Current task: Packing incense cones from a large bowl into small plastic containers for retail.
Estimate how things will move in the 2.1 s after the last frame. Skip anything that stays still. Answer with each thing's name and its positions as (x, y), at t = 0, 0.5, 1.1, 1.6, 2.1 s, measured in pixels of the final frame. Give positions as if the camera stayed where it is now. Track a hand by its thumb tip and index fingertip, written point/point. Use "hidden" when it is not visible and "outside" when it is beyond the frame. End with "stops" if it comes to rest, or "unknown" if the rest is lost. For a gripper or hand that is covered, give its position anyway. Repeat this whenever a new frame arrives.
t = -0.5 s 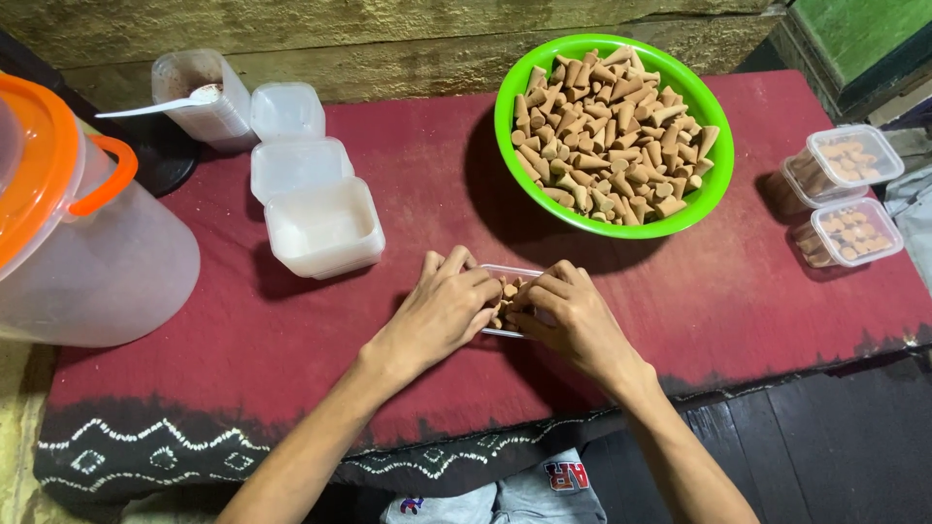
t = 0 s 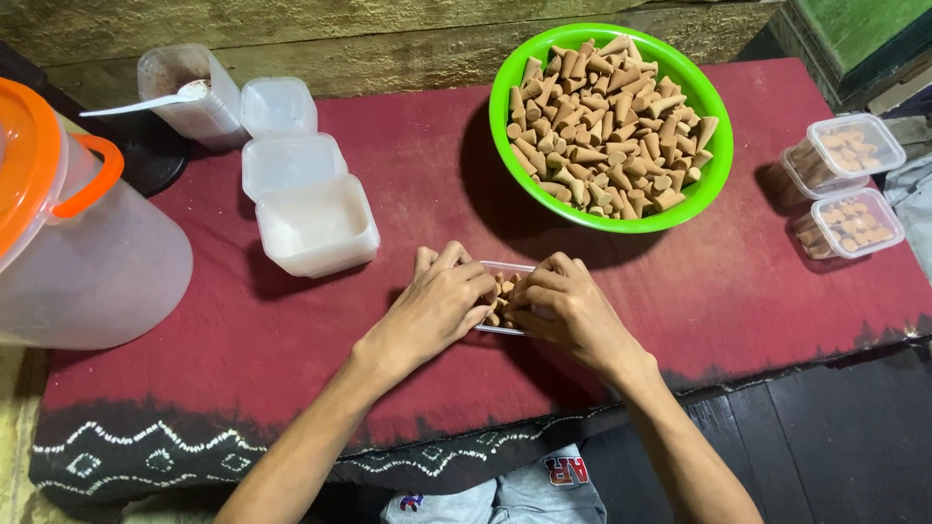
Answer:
small bunch of brown incense cones: (501, 300) (502, 302) (503, 298) (508, 302) (520, 302)
left hand: (488, 312)/(485, 303) (496, 299)/(490, 294) (490, 304)/(483, 295) (490, 298)/(483, 293) (512, 312)/(515, 292)
right hand: (510, 315)/(517, 311) (513, 319)/(514, 315) (509, 315)/(511, 296) (541, 297)/(533, 272) (545, 302)/(544, 289)

